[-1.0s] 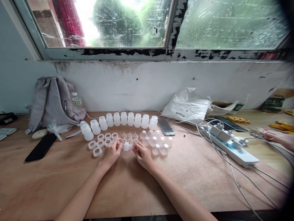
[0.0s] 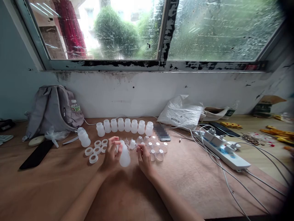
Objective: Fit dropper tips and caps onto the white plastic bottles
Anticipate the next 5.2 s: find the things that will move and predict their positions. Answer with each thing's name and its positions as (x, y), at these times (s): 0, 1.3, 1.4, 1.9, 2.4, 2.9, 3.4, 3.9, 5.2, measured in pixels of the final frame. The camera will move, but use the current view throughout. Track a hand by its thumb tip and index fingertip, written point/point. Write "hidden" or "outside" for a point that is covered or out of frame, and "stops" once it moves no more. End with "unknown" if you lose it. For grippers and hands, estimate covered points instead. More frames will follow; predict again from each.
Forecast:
white plastic bottle: (124, 156) (124, 155) (123, 155) (123, 157) (123, 158) (123, 158) (122, 158) (124, 161) (130, 159)
white screw ring with clear tip: (132, 145) (132, 151) (131, 151) (131, 153) (131, 155) (130, 154) (130, 152) (130, 151) (136, 154)
clear dome cap: (164, 147) (164, 147) (164, 147) (164, 147) (164, 147) (164, 147) (164, 147) (164, 147) (163, 140)
left hand: (120, 146)/(122, 145) (126, 159)/(126, 149) (125, 159)/(127, 149) (125, 160)/(127, 151) (125, 163)/(128, 152) (127, 162)/(128, 150) (128, 160)/(128, 151) (129, 156)/(130, 151) (135, 165)/(131, 152)
right hand: (139, 148)/(137, 149) (138, 149)/(138, 154) (138, 150)/(139, 155) (136, 148)/(142, 158) (134, 148)/(139, 157) (130, 153)/(130, 149) (129, 155)/(128, 150) (131, 152)/(129, 148) (163, 140)/(162, 135)

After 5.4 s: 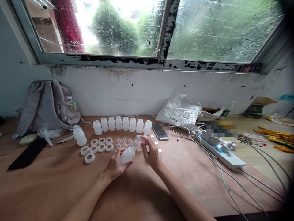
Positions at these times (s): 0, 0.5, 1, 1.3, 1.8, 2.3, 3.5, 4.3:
white plastic bottle: (126, 157) (128, 157) (127, 158) (126, 157) (125, 159) (124, 161) (89, 134) (89, 132)
white screw ring with clear tip: (131, 151) (134, 151) (132, 152) (130, 151) (125, 150) (122, 150) (88, 127) (87, 125)
clear dome cap: (138, 144) (137, 148) (134, 149) (133, 147) (125, 147) (122, 146) hidden (87, 123)
left hand: (131, 162)/(127, 151) (132, 164)/(128, 153) (132, 163)/(126, 153) (126, 157)/(126, 149) (127, 165)/(121, 154) (124, 149)/(123, 143) (89, 123)/(85, 124) (111, 148)/(111, 145)
right hand: (143, 143)/(140, 137) (140, 148)/(136, 143) (138, 149)/(133, 144) (137, 147)/(134, 139) (137, 149)/(135, 143) (135, 150)/(134, 144) (133, 150)/(131, 150) (128, 156)/(124, 147)

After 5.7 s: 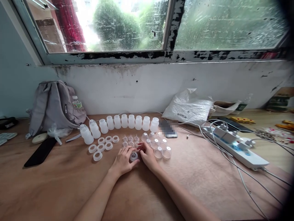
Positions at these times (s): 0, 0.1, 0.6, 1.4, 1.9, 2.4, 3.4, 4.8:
white plastic bottle: (104, 126) (104, 126) (104, 126) (104, 126) (104, 126) (104, 126) (104, 126) (134, 153)
white screw ring: (134, 157) (134, 157) (133, 168) (136, 153) (136, 152) (136, 152) (130, 150) (138, 140)
clear silicone tip: (135, 155) (135, 154) (133, 164) (133, 152) (134, 153) (134, 153) (132, 150) (141, 143)
left hand: (137, 159)/(137, 151) (134, 153)/(135, 152) (137, 161)/(134, 160) (131, 147)/(133, 150) (135, 156)/(136, 153) (134, 153)/(134, 152) (132, 149)/(130, 146) (133, 152)/(134, 148)
right hand: (142, 152)/(138, 145) (142, 152)/(137, 146) (141, 154)/(136, 148) (137, 152)/(139, 151) (138, 152)/(140, 152) (136, 151)/(137, 151) (135, 151)/(134, 153) (142, 145)/(141, 145)

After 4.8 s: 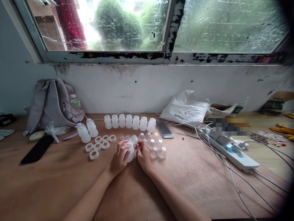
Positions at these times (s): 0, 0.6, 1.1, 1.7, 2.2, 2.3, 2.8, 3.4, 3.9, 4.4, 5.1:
white plastic bottle: (129, 152) (126, 146) (123, 145) (124, 147) (125, 148) (125, 148) (125, 151) (129, 158) (131, 154) (124, 145) (128, 148)
white screw ring: (134, 140) (135, 139) (133, 142) (132, 145) (132, 146) (132, 146) (132, 146) (136, 147) (137, 147) (128, 138) (134, 144)
clear silicone tip: (136, 143) (137, 142) (136, 143) (136, 145) (135, 146) (135, 145) (135, 145) (138, 144) (139, 144) (130, 134) (137, 141)
left hand: (128, 151)/(130, 147) (128, 149)/(126, 140) (124, 148)/(126, 140) (126, 150)/(127, 142) (126, 151)/(128, 143) (126, 151)/(128, 144) (130, 155)/(130, 144) (135, 154)/(137, 150) (138, 159)/(136, 153) (130, 149)/(125, 141) (133, 154)/(130, 143)
right hand: (138, 144)/(137, 145) (139, 143)/(139, 144) (139, 143)/(139, 144) (139, 144)/(139, 145) (138, 143)/(140, 149) (138, 143)/(142, 150) (135, 146)/(133, 141) (136, 145)/(134, 142) (136, 146)/(134, 143) (142, 144)/(141, 135) (146, 140)/(147, 135)

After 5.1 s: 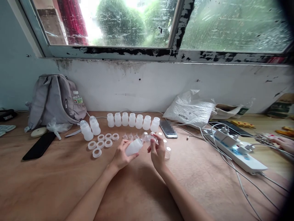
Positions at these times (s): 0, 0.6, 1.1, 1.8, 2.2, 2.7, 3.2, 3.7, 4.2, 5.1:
white plastic bottle: (133, 148) (135, 153) (138, 156) (139, 161) (139, 161) (139, 158) (133, 152) (124, 159) (110, 130) (103, 124)
white screw ring: (138, 144) (143, 148) (146, 151) (146, 156) (146, 155) (147, 153) (138, 144) (125, 149) (108, 121) (102, 119)
clear silicone tip: (142, 141) (146, 146) (149, 149) hidden hidden hidden hidden hidden hidden hidden
clear dome cap: (148, 139) (148, 146) (149, 149) (150, 154) (151, 151) (145, 146) (140, 141) (124, 146) (106, 117) (101, 116)
left hand: (138, 154)/(135, 143) (140, 159)/(139, 145) (142, 162)/(141, 146) (143, 167)/(142, 151) (141, 166)/(141, 151) (141, 163)/(140, 148) (132, 158)/(131, 145) (128, 158)/(121, 140) (110, 121)/(109, 117) (105, 115)/(103, 113)
right hand: (152, 140)/(152, 135) (151, 143)/(148, 141) unknown

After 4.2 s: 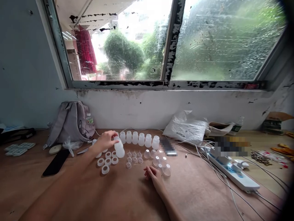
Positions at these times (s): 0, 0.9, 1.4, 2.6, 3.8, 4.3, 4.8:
white plastic bottle: (119, 149) (111, 143) stops
white screw ring: (118, 142) (110, 138) (111, 138) (110, 135) stops
clear dome cap: (117, 139) (110, 135) hidden (110, 133) stops
white screw ring: (105, 169) (105, 169) (105, 169) (106, 169) (134, 171) (137, 168) (141, 165)
clear silicone tip: (129, 165) (129, 165) (129, 165) (129, 165) (135, 166) (136, 165) (140, 164)
left hand: (119, 142)/(118, 138) (113, 134)/(111, 133) (114, 136)/(112, 133) (111, 168)/(110, 165) (136, 174)/(137, 165) (136, 161)/(136, 165) (140, 166)/(141, 163)
right hand: (147, 167)/(144, 171) (147, 166)/(145, 172) (147, 166)/(145, 172) (138, 168)/(138, 171) (141, 164)/(138, 162) (142, 169)/(137, 163) (142, 164)/(144, 165)

